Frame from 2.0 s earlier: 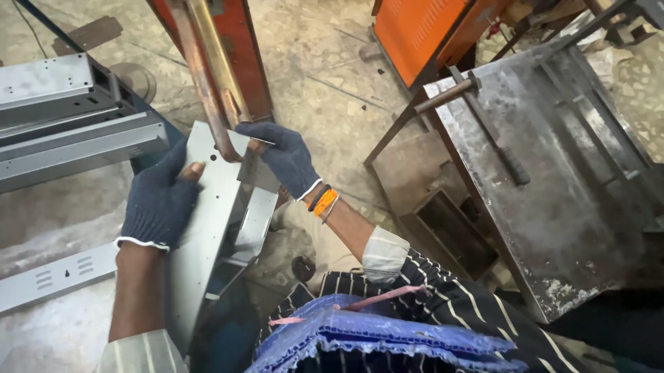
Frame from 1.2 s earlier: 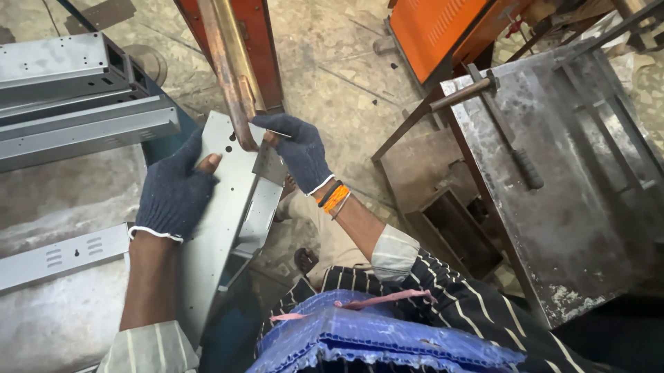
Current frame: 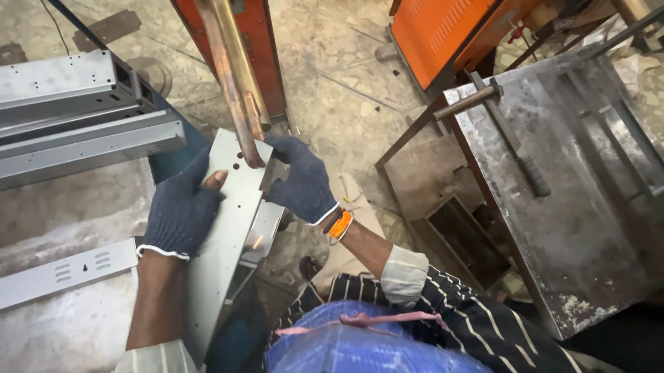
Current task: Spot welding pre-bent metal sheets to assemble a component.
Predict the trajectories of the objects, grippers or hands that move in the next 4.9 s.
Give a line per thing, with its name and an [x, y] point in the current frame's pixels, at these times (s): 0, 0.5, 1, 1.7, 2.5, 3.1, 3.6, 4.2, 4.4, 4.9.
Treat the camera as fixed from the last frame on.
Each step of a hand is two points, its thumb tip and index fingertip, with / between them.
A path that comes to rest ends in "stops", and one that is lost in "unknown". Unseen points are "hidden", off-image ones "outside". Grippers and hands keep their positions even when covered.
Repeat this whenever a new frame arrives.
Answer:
grey sheet-metal frame with vent slots: [228, 238] [227, 218] [180, 227] [212, 249] [304, 289] [338, 266] [331, 230] [332, 231] [316, 242] [299, 238]
small flat metal strip: hidden hidden hidden hidden hidden [305, 286] [224, 309] [317, 225] [299, 222] [237, 211]
left hand: [224, 173]/[213, 150] [225, 150]/[218, 132] [215, 152]/[189, 144] [200, 158]/[202, 185] [303, 216]/[304, 216] [315, 275]/[315, 269] [217, 285]/[217, 281] [327, 213]/[315, 226] [309, 196]/[299, 217] [240, 186]/[235, 213]
right hand: [256, 185]/[266, 137] [267, 167]/[275, 123] [266, 193]/[264, 153] [292, 178]/[281, 161] [399, 174]/[391, 167] [401, 215]/[393, 211] [367, 222]/[363, 215] [342, 231]/[330, 228] [338, 225]/[327, 208] [454, 252]/[441, 213]

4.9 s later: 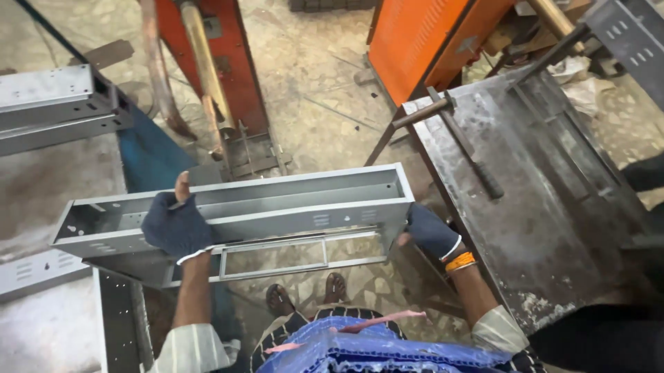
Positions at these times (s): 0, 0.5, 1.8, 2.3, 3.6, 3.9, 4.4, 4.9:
grey sheet-metal frame with vent slots: [244, 228] [260, 218] [270, 187] [272, 187] [278, 171] [277, 173] [278, 176] [272, 177]
small flat metal strip: [182, 200] hidden hidden hidden [191, 155] [190, 154] [191, 158] hidden
left hand: [184, 175]/[181, 203] [145, 211]/[162, 240] [183, 164]/[178, 149] [207, 161]/[192, 148] [203, 151]/[201, 134] [200, 148]/[203, 135] [206, 159]/[200, 141] [228, 167]/[193, 139]
right hand: [396, 244]/[387, 209] [326, 221]/[320, 140] [228, 184]/[219, 129] [227, 187]/[219, 131] [227, 175]/[218, 120] [227, 180]/[221, 124] stops

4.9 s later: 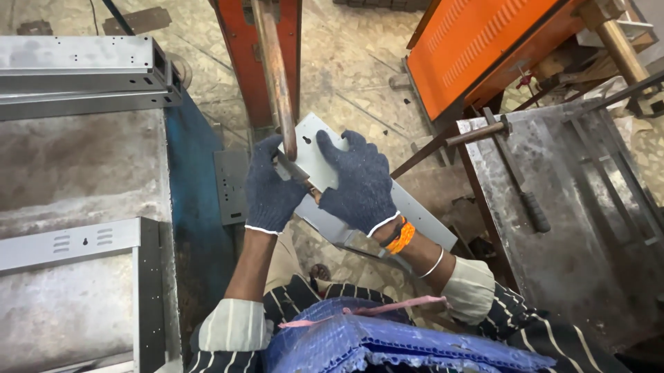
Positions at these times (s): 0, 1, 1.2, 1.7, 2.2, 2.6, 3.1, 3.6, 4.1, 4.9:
grey sheet-metal frame with vent slots: [360, 195] [357, 202] [357, 204] [362, 203] [355, 194] [366, 185] [381, 169] [376, 180] [367, 202] [359, 237]
left hand: [310, 175]/[281, 141] [309, 178]/[285, 144] [314, 179]/[286, 144] [317, 180]/[289, 142] [304, 168]/[274, 139] [317, 175]/[281, 133] [326, 173]/[283, 143] [321, 177]/[278, 142] [321, 188]/[293, 149] [272, 204]/[272, 185]
right hand: [312, 191]/[321, 135] [309, 194]/[323, 140] [308, 194]/[325, 140] [311, 195]/[325, 138] [302, 184]/[311, 129] [315, 184]/[321, 130] [336, 179]/[320, 131] [326, 190]/[326, 135] [326, 197]/[333, 148] [318, 231]/[321, 173]

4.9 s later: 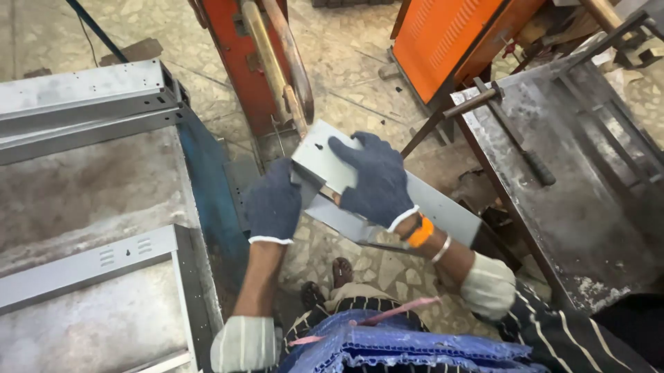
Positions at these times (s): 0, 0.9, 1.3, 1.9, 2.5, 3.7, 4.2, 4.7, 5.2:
grey sheet-metal frame with vent slots: [376, 197] [382, 217] [345, 204] [481, 195] outside outside [596, 108] stops
grey sheet-metal frame with vent slots: [104, 311] [104, 311] [104, 311] [104, 311] [104, 311] [104, 311] [104, 311] [135, 302] [138, 292]
small flat metal strip: hidden [310, 168] [357, 164] [419, 192] [462, 124] [445, 114] [362, 156] [200, 240] [243, 241]
left hand: [292, 182]/[290, 165] [312, 180]/[316, 187] [356, 181]/[351, 185] [408, 199]/[411, 200] [456, 134]/[458, 143] [441, 121]/[443, 132] [361, 165]/[364, 167] [208, 251]/[198, 253] [239, 250]/[235, 252]
right hand: [337, 196]/[332, 141] [444, 206]/[473, 164] [367, 219]/[365, 210] [457, 204]/[466, 195] [656, 118]/outside outside [429, 134]/[424, 129] [283, 231]/[277, 225] [283, 226]/[276, 210]

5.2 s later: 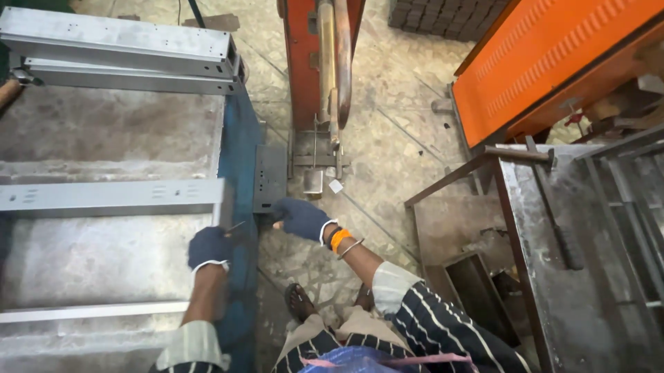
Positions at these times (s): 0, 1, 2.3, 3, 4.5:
grey sheet-metal frame with vent slots: [114, 249] [457, 252] [385, 224] [376, 219] [369, 218]
small flat metal strip: [236, 227] [448, 209] [339, 187] [334, 182] [316, 179]
left hand: [229, 235]/[225, 234] [444, 226]/[443, 234] [342, 204]/[337, 206] [336, 199]/[337, 206] [322, 194]/[335, 193]
right hand: [276, 226]/[274, 208] [444, 197]/[423, 192] [642, 238]/[621, 85] [444, 120]/[444, 77] [331, 190]/[363, 144]

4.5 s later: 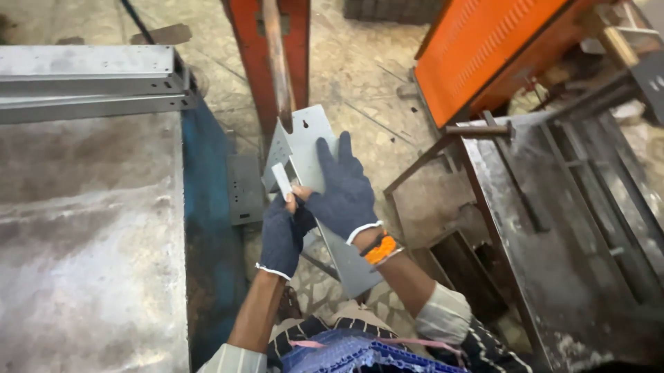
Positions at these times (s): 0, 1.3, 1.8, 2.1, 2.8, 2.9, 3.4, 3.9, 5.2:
grey sheet-metal frame with vent slots: [322, 207] [336, 191] [334, 189] [335, 190] [337, 197] [336, 197] [332, 202] [330, 203] [338, 206]
small flat metal strip: [282, 181] hidden hidden hidden [276, 128] [273, 126] [275, 129] [274, 126] [279, 128]
left hand: [290, 195]/[303, 192] [288, 127]/[283, 114] [284, 129]/[281, 118] [284, 131]/[283, 118] [285, 130]/[283, 117] [286, 127]/[281, 114] [286, 131]/[284, 113] [283, 132]/[282, 112] [293, 130]/[289, 113]
right hand: [297, 189]/[322, 140] [307, 185]/[324, 125] [300, 181]/[322, 117] [298, 185]/[326, 119] [300, 173]/[319, 111] [296, 174]/[318, 113] [412, 140]/[412, 62] [408, 133]/[407, 64] [358, 153]/[355, 81]

